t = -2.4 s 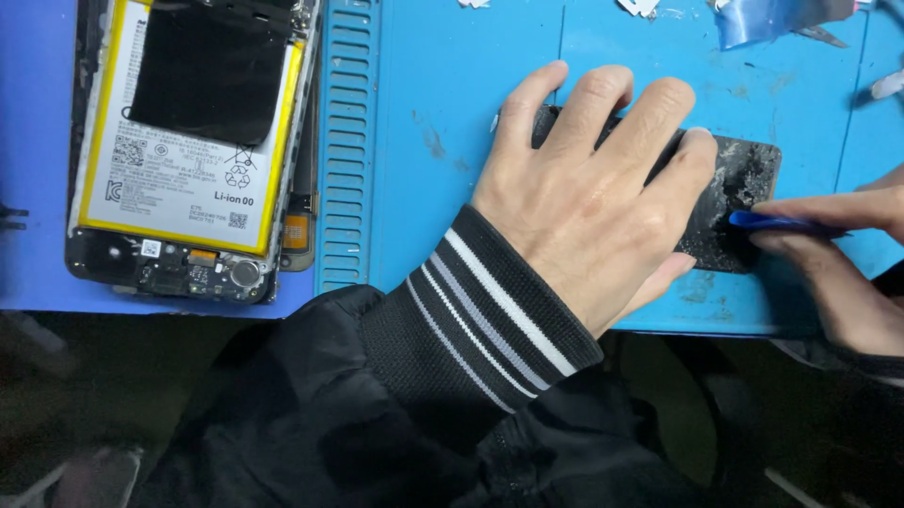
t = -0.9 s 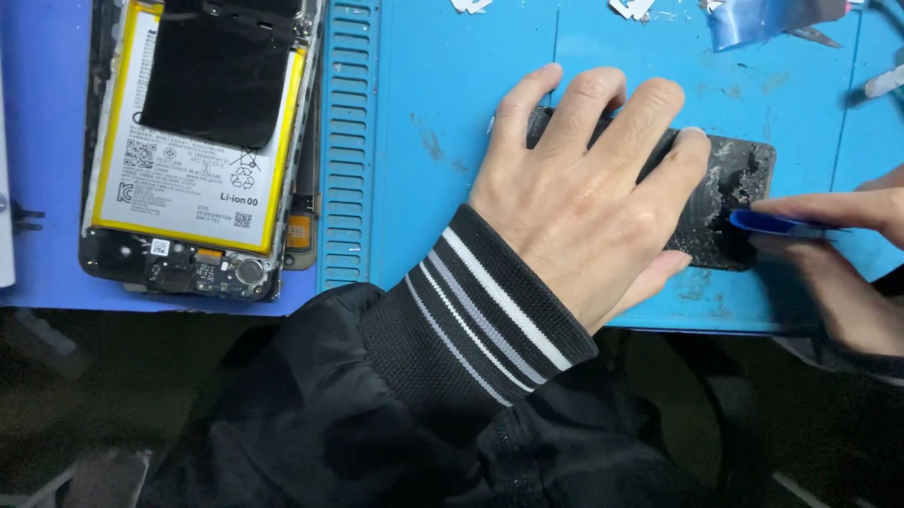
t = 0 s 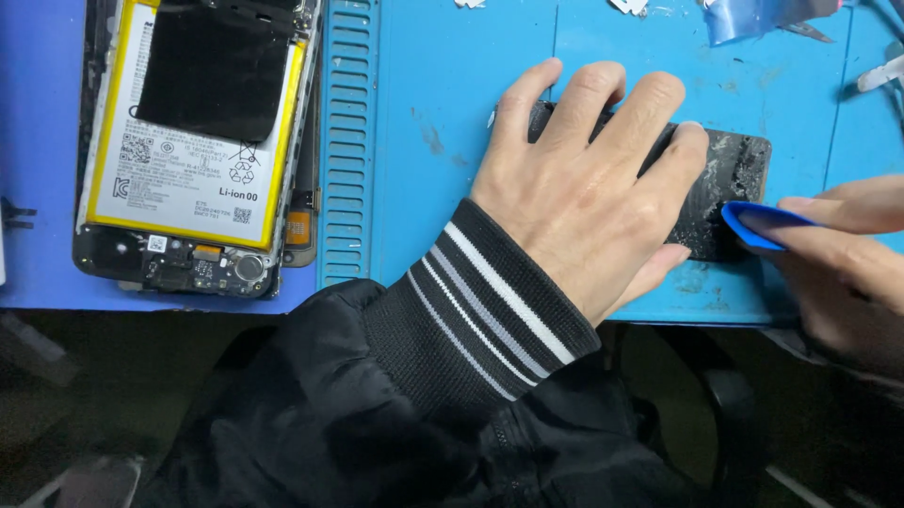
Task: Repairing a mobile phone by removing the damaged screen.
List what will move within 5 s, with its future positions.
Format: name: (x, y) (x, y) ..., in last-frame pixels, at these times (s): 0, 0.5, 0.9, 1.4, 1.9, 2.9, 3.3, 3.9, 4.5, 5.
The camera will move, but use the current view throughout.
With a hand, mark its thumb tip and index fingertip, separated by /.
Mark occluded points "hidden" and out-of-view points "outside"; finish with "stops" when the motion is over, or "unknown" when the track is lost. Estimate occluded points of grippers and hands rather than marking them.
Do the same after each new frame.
blue plastic pry tool: (760, 224) (743, 220) (744, 217) (737, 215) (735, 216) (732, 212) (737, 218) (731, 215) (748, 218) (745, 212)
right hand: (768, 254)/(760, 222) (759, 234)/(735, 214) (763, 226)/(734, 209) (755, 227)/(733, 212) (755, 234)/(737, 211) (759, 220)/(731, 205) (757, 223)/(733, 214) (751, 222)/(744, 221) (765, 228)/(745, 214) (763, 226)/(738, 208)

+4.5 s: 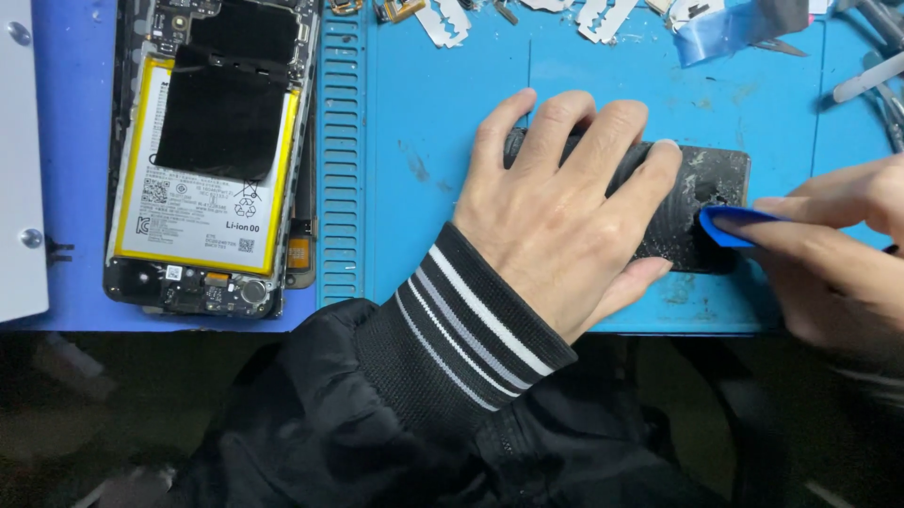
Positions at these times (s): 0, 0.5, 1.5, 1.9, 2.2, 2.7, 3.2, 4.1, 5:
blue plastic pry tool: (736, 226) (732, 220) (727, 221) (724, 222) (737, 229) (725, 229) (730, 227) (709, 207) (702, 212)
left hand: (658, 251)/(656, 150) (657, 252)/(654, 148) (655, 252)/(652, 147) (655, 256)/(649, 152) (658, 254)/(652, 154) (653, 255)/(655, 153) (652, 262)/(657, 154) (677, 263)/(697, 133) (667, 276)/(684, 153)
right hand: (754, 235)/(731, 222) (751, 233)/(724, 216) (743, 240)/(719, 215) (754, 236)/(721, 225) (750, 251)/(726, 230) (749, 248)/(720, 232) (742, 243)/(722, 225) (730, 229)/(720, 213) (738, 235)/(719, 223)

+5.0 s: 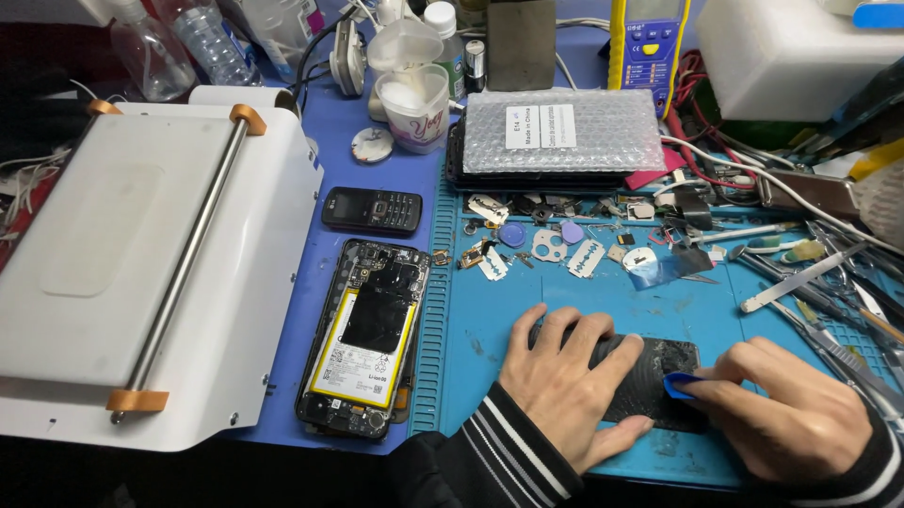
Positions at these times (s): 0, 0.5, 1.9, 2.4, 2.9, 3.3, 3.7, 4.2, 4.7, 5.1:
blue plastic pry tool: (681, 384) (690, 382) (705, 403) (709, 401) (715, 403) (706, 399) (714, 400) (710, 400) stops
left hand: (643, 420)/(632, 341) (647, 420)/(634, 341) (640, 427)/(616, 350) stops
right hand: (713, 402)/(693, 391) (719, 405)/(696, 386) (745, 427)/(695, 395) (734, 414)/(701, 398) (745, 415)/(706, 399) (733, 408)/(701, 396) (751, 419)/(708, 398) (730, 416)/(705, 400) (745, 414)/(703, 398) (731, 412)/(695, 399)

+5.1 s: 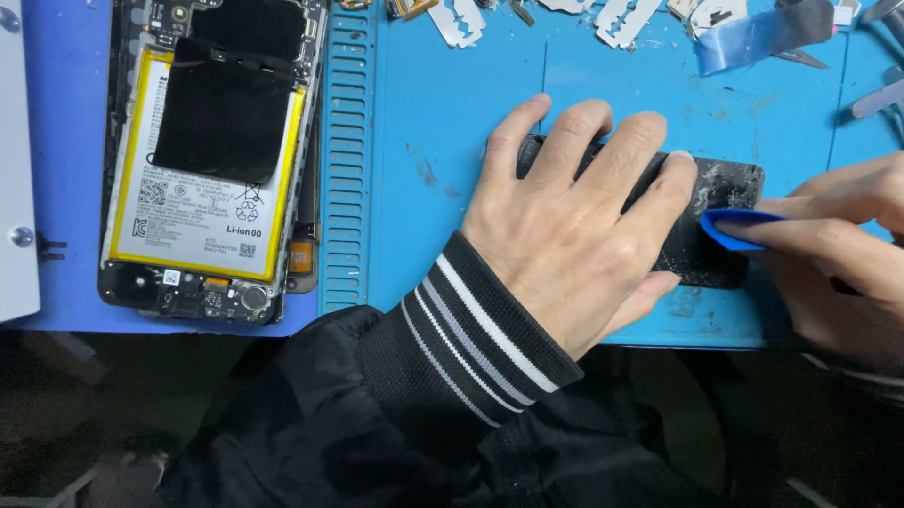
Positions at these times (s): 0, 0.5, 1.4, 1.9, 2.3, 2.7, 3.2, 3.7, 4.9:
blue plastic pry tool: (736, 229) (735, 226) (737, 224) (735, 227) (740, 231) (724, 228) (776, 275) (779, 271) (800, 273)
left hand: (670, 267)/(668, 160) (667, 266)/(671, 160) (667, 266)/(675, 162) (669, 265)/(671, 159) (667, 264)/(676, 160) (666, 268)/(678, 164) (667, 276)/(684, 167) (673, 272)/(688, 165) (678, 268)/(706, 167)
right hand: (763, 240)/(729, 225) (763, 241)/(732, 226) (765, 237)/(736, 225) (749, 238)/(730, 225) (770, 241)/(743, 230) (748, 244)/(729, 228) (802, 297)/(779, 271) (789, 304)/(768, 278) (827, 290)/(807, 259)

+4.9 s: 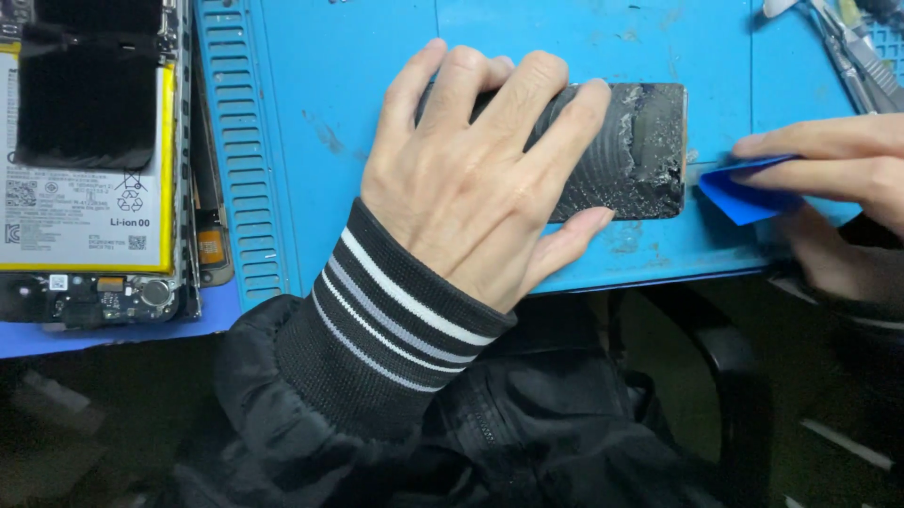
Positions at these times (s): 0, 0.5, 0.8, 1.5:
blue plastic pry tool: (749, 190) (759, 180) (751, 179) (699, 156)
left hand: (595, 199)/(586, 81) (588, 210)/(585, 86) (585, 208)/(581, 78) (488, 268)/(503, 44)
right hand: (778, 203)/(752, 174) (756, 192)/(766, 137) (750, 205)/(754, 134) (681, 204)/(685, 170)

